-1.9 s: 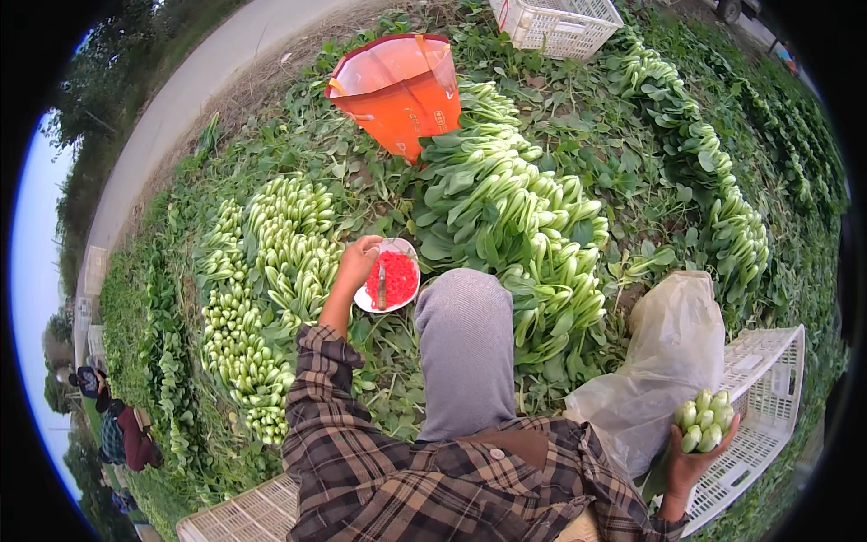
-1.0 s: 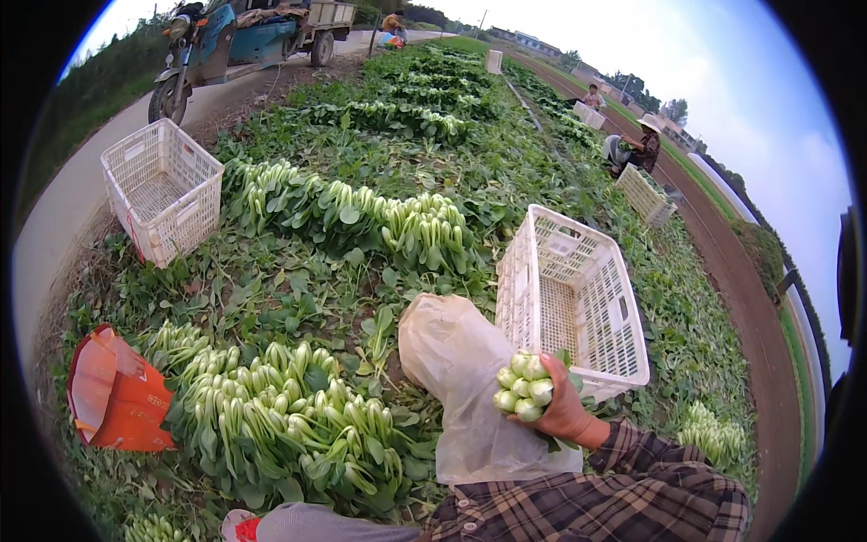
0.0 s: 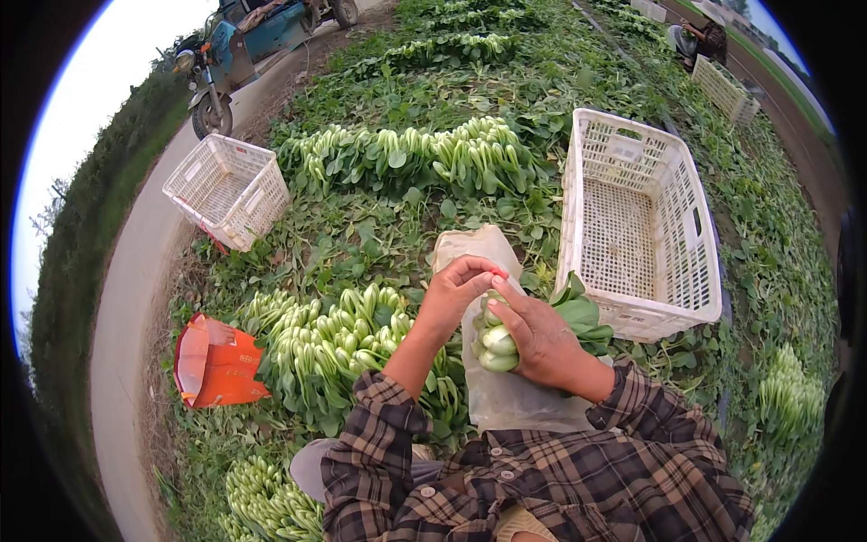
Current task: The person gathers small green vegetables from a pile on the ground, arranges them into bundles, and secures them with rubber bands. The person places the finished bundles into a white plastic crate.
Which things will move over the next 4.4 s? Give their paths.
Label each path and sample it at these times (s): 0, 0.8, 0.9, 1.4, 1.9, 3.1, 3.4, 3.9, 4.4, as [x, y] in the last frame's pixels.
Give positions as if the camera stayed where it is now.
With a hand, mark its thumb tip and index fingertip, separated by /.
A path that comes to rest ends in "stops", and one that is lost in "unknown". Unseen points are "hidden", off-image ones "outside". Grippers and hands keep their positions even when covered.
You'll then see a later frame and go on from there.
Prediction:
bunch of bok choy: [512, 335] [522, 335] [526, 338] [510, 330] [516, 320] [528, 319] [536, 314] [530, 347] [610, 283]
red rubber band: [500, 274] [494, 317] [501, 304] [471, 265] [519, 325] [518, 349] hidden hidden hidden
left hand: [489, 274]/[492, 268] [499, 350]/[487, 346] [512, 328]/[500, 324] [428, 246]/[433, 238] [488, 367]/[497, 365] [500, 336]/[501, 288] [514, 330]/[505, 297] [504, 303]/[526, 276] [566, 281]/[584, 273]
right hand: [505, 349]/[494, 304] [512, 346]/[502, 298] [511, 348]/[497, 305] [505, 344]/[506, 289] [510, 334]/[525, 281] [520, 344]/[541, 286] [522, 353]/[552, 275] [524, 375]/[559, 311] [593, 324]/[621, 246]

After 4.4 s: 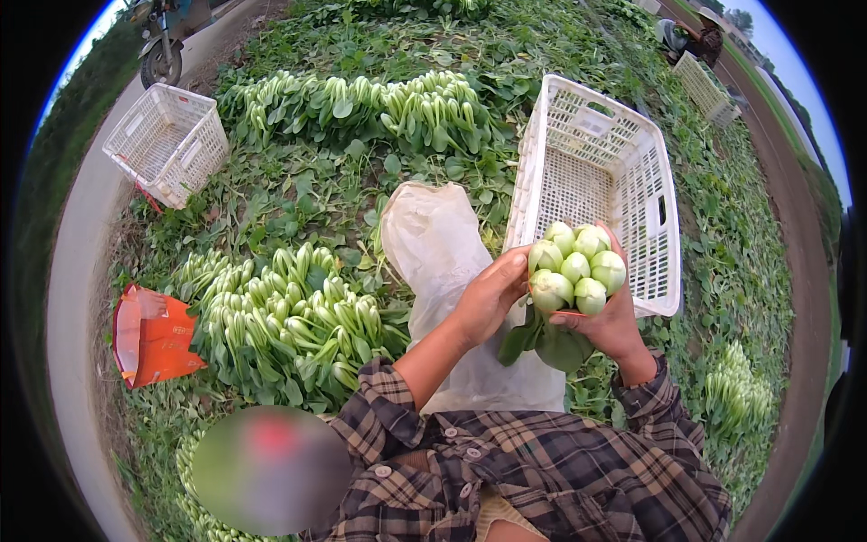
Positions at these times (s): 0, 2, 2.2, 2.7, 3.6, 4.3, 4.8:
bunch of bok choy: hidden [365, 314] [362, 317] [343, 319] [370, 327] [378, 340] [375, 338]
left hand: [524, 262]/[543, 253] [368, 323]/[348, 306] [363, 326]/[344, 305] [350, 325]/[328, 296] [357, 335]/[353, 318] [321, 307]/[317, 310] [329, 309]/[318, 303]
right hand: [552, 317]/[592, 231] [375, 314]/[382, 308] [368, 321]/[373, 311] [343, 332]/[345, 293] [361, 336]/[360, 307] [370, 349]/[364, 328] [366, 348]/[361, 327]

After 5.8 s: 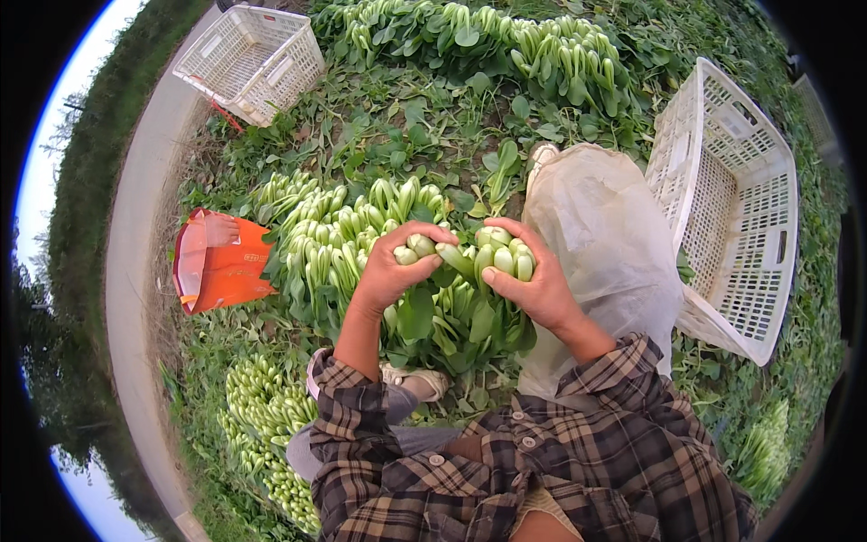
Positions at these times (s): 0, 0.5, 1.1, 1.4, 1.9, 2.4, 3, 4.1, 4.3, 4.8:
bunch of bok choy: [503, 260] [564, 282] [611, 291] [606, 293] [695, 261] [641, 290] [641, 294] [672, 324] stops
left hand: [439, 258]/[443, 239] [515, 268]/[518, 226] [570, 303]/[568, 237] [576, 304]/[582, 237] [678, 264]/[667, 184] [629, 314]/[622, 240] [624, 320]/[637, 240] [450, 247]/[441, 229] [450, 253]/[445, 235] [425, 221]/[420, 210]
right hand: [486, 278]/[489, 229] [545, 306]/[559, 232] [600, 327]/[631, 238] [597, 328]/[634, 247] [698, 285]/[740, 207] [627, 331]/[640, 237] [641, 328]/[651, 256] [647, 349]/[695, 291] [644, 350]/[698, 294] [641, 343]/[693, 298]

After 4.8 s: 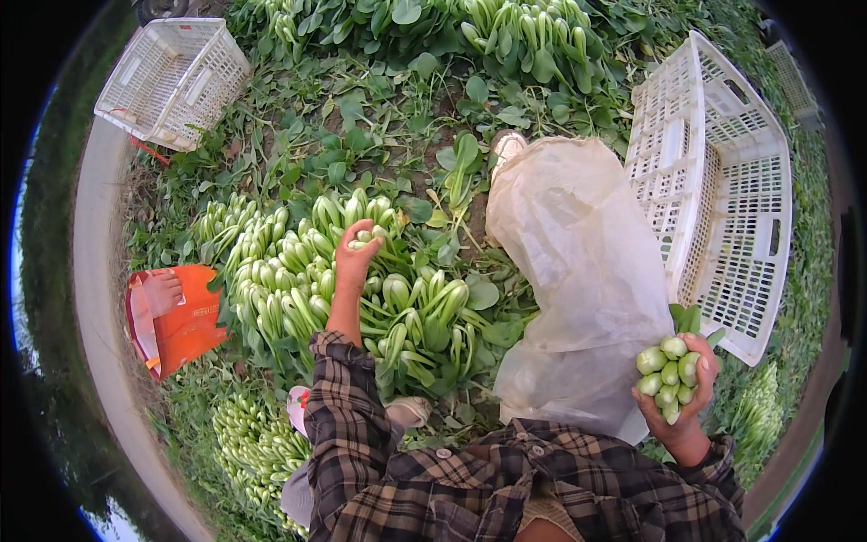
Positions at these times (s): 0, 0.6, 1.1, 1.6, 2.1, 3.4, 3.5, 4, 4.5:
bunch of bok choy: [669, 375] [670, 366] [652, 376] [655, 372] [658, 367] [646, 369] [646, 362] [641, 369] [644, 373]
left hand: [379, 241]/[372, 228] [605, 383]/[604, 349] [616, 400]/[612, 350] [616, 395]/[609, 361] [602, 409]/[602, 353] [610, 399]/[595, 361] [604, 402]/[593, 363] [622, 396]/[604, 347] [611, 402]/[615, 335]
right hand: [638, 390]/[701, 358] [641, 395]/[688, 333] [627, 401]/[682, 322] [636, 395]/[682, 315] [652, 398]/[675, 306] [630, 403]/[670, 310] [628, 398]/[667, 302] [628, 420]/[661, 309] [620, 394]/[678, 334]

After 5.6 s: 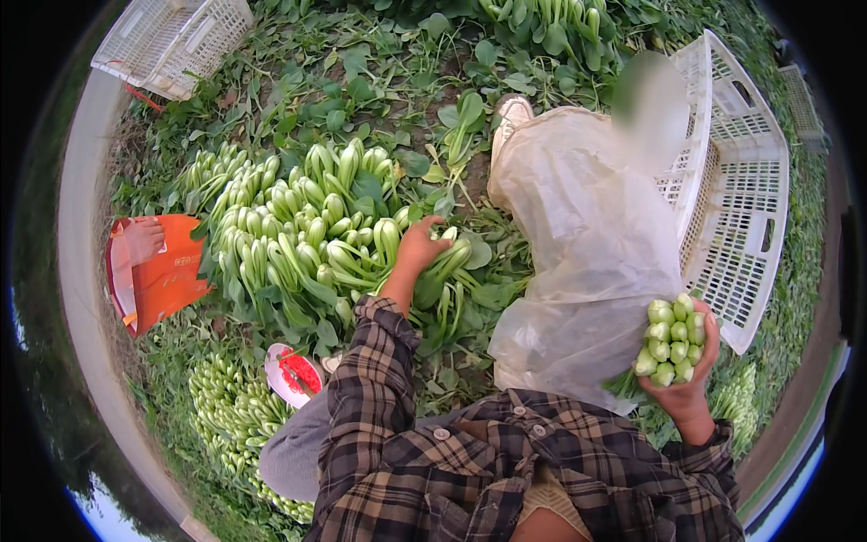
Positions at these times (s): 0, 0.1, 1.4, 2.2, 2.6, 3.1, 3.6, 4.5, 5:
bunch of bok choy: [671, 341] [671, 341] [661, 333] [757, 371] [670, 342] [635, 349] [625, 331] [659, 301] [671, 287]
left hand: [446, 241]/[433, 222] [451, 245]/[444, 223] [470, 226]/[467, 195] [739, 346]/[758, 305] [633, 306]/[658, 264] [607, 309]/[642, 277] [634, 273]/[657, 272] [229, 379]/[219, 359] [331, 355]/[331, 350]

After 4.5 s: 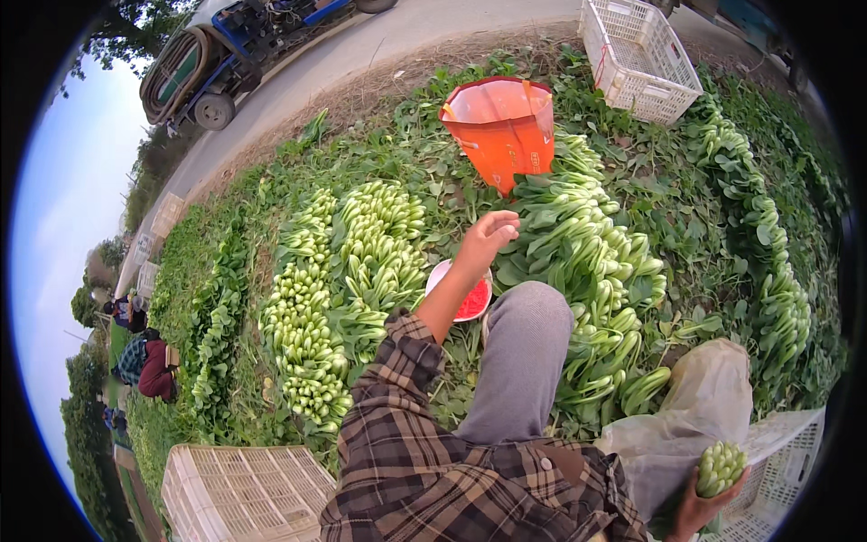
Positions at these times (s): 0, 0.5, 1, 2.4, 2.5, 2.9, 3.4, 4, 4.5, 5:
bunch of bok choy: [719, 469] [718, 479] [710, 471] [706, 454] [705, 455] [705, 449] [710, 449] [714, 449] [718, 453] [718, 469]
red rubber band: hidden hidden hidden [718, 417] [721, 416] [736, 423] [720, 431] [716, 447] [692, 469] [697, 481]
left hand: [511, 235]/[514, 221] [469, 318]/[472, 316] [455, 316]/[457, 313] [705, 435]/[704, 426] [711, 438]/[711, 429] [749, 400]/[755, 401] [694, 411]/[699, 432] [704, 412]/[731, 413] [698, 428]/[723, 424] [702, 455]/[727, 432]
right hand: [700, 474]/[742, 465] [695, 489]/[745, 485] [686, 481]/[738, 476] [674, 449]/[719, 423] [672, 449]/[715, 423] [670, 452]/[722, 423] [684, 454]/[736, 440] [689, 452]/[740, 443] [690, 456]/[741, 458] [695, 470]/[745, 479]

